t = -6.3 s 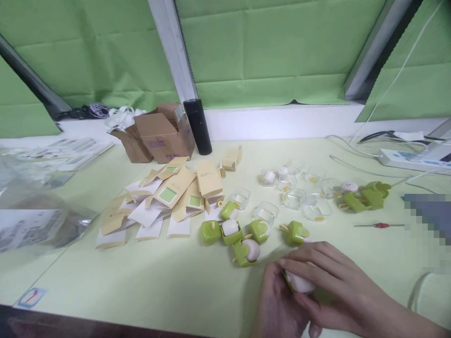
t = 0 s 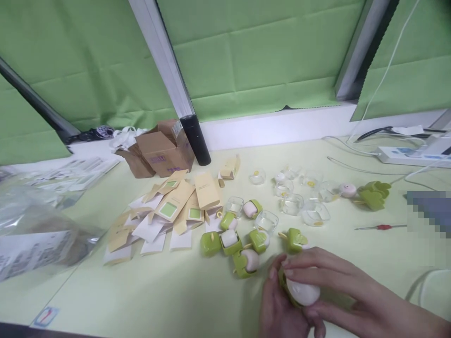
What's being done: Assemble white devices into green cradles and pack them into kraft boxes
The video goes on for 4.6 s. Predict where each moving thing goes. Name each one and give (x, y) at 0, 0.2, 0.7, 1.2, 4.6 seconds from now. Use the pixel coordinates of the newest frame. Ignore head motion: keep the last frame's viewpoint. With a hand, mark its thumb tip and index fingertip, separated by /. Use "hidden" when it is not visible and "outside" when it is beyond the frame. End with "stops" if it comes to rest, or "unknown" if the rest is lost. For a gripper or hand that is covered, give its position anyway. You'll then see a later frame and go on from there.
white rounded device: (304, 290) (311, 289) (311, 298) (310, 298) (273, 203)
green cradle: (287, 286) (293, 291) (298, 301) (299, 305) (269, 198)
white rounded device: (280, 178) (280, 178) (280, 178) (280, 178) (323, 270)
green cradle: (369, 198) (369, 198) (369, 198) (369, 198) (299, 294)
left hand: (279, 269)/(297, 264) (283, 273)/(302, 268) (294, 283)/(310, 283) (285, 279)/(302, 283) (277, 268)/(297, 258)
right hand: (313, 307)/(289, 278) (315, 306)/(287, 277) (311, 315)/(291, 284) (308, 312)/(283, 293) (304, 275)/(295, 274)

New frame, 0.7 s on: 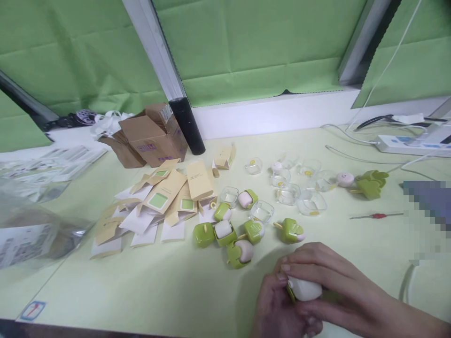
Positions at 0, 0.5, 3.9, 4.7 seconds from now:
white rounded device: (304, 287) (303, 287) (269, 195) (269, 195)
green cradle: (291, 291) (292, 295) (264, 189) (264, 189)
white rounded device: (277, 167) (277, 167) (321, 266) (288, 275)
green cradle: (367, 188) (367, 188) (294, 291) (279, 282)
left hand: (288, 273)/(304, 273) (280, 271)/(296, 273) (271, 260)/(291, 248) unknown
right hand: (304, 306)/(285, 277) (301, 301)/(276, 286) (299, 267)/(290, 267) (291, 293)/(263, 262)

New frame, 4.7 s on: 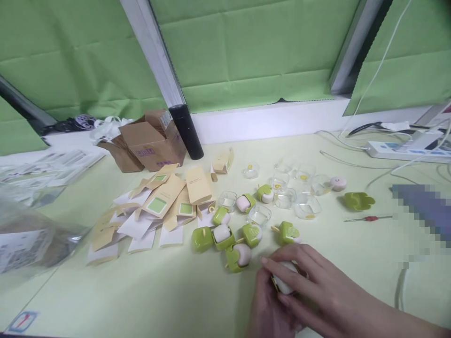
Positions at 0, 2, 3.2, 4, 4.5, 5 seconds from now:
white rounded device: (285, 276) (257, 175) (237, 186) stops
green cradle: (276, 282) (263, 172) (234, 182) stops
pinkish-white rounded device: (338, 183) (338, 183) (344, 217) (296, 258) (286, 280) (290, 288)
green cradle: (358, 201) (358, 201) (325, 231) (286, 277) (277, 286) (280, 292)
right hand: (288, 295)/(260, 264) (251, 175)/(252, 171) (327, 219)/(332, 228) (298, 275)/(278, 238) (293, 290)/(272, 269) (292, 293)/(267, 284)

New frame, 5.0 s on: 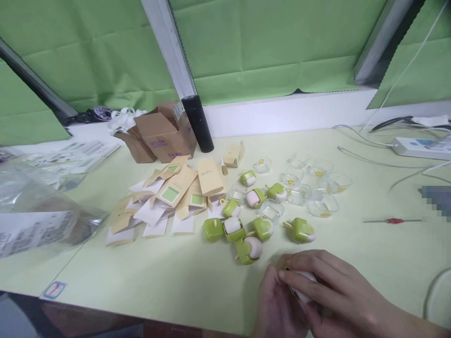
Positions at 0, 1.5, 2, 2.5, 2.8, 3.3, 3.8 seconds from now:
green cradle: (259, 195) (259, 195) (249, 194) (245, 192) stops
pinkish-white rounded device: (303, 284) (352, 191) (350, 184) stops
green cradle: (292, 286) (362, 189) (359, 183) stops
green cradle with white device: (213, 229) hidden (208, 211) (211, 213) stops
green cradle with white device: (231, 209) (231, 209) (219, 194) stops
green cradle with white device: (249, 250) hidden (249, 209) (254, 204) stops
green cradle with white device: (263, 228) (263, 228) (268, 199) stops
green cradle with white device: (302, 230) (302, 230) (302, 223) (302, 217) (302, 214) (302, 207) (302, 207)
kraft box with green label: (209, 177) (209, 177) (209, 177) (195, 156) (206, 134) (307, 197) (305, 215)
right hand: (305, 289)/(279, 278) (353, 188)/(355, 183) (277, 231)/(266, 215) (296, 224)/(267, 221) (338, 239)/(316, 234) (303, 246)/(299, 209) (307, 251)/(293, 241)

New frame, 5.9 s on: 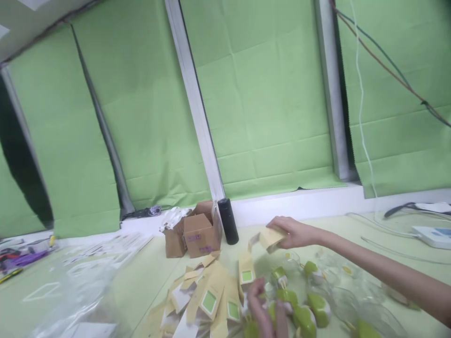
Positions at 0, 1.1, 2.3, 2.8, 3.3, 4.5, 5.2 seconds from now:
kraft box with green label: (272, 237) (294, 235) outside stops
kraft box with green label: (246, 269) (246, 269) (252, 241) (277, 240) (281, 241) (260, 243) (260, 243)
kraft box with green label: (213, 290) (213, 290) (213, 290) (213, 290) (213, 290) (219, 296) (283, 243)
right hand: (282, 247)/(269, 233) (315, 254)/(305, 256) (252, 238)/(254, 220) (298, 275)/(281, 258) (294, 259)/(298, 262) (308, 248)/(304, 225) (304, 268)/(289, 260)

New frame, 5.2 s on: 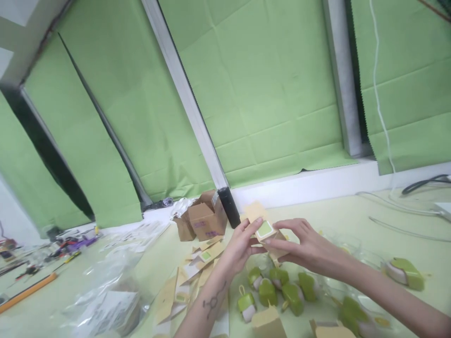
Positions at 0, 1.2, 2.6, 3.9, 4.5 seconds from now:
kraft box with green label: (264, 230) (241, 231) stops
kraft box with green label: (224, 280) (224, 280) (263, 236) (275, 219) (269, 227)
kraft box with green label: hidden hidden (212, 284) (219, 296) (209, 237)
left hand: (263, 218)/(266, 222) (242, 223)/(239, 220) (267, 224)/(268, 224) (212, 311)/(212, 284) (220, 238)/(218, 233)
right hand: (285, 252)/(267, 246) (289, 230)/(291, 207) (280, 260)/(268, 261) (271, 218)/(271, 213) (267, 245)/(256, 225)

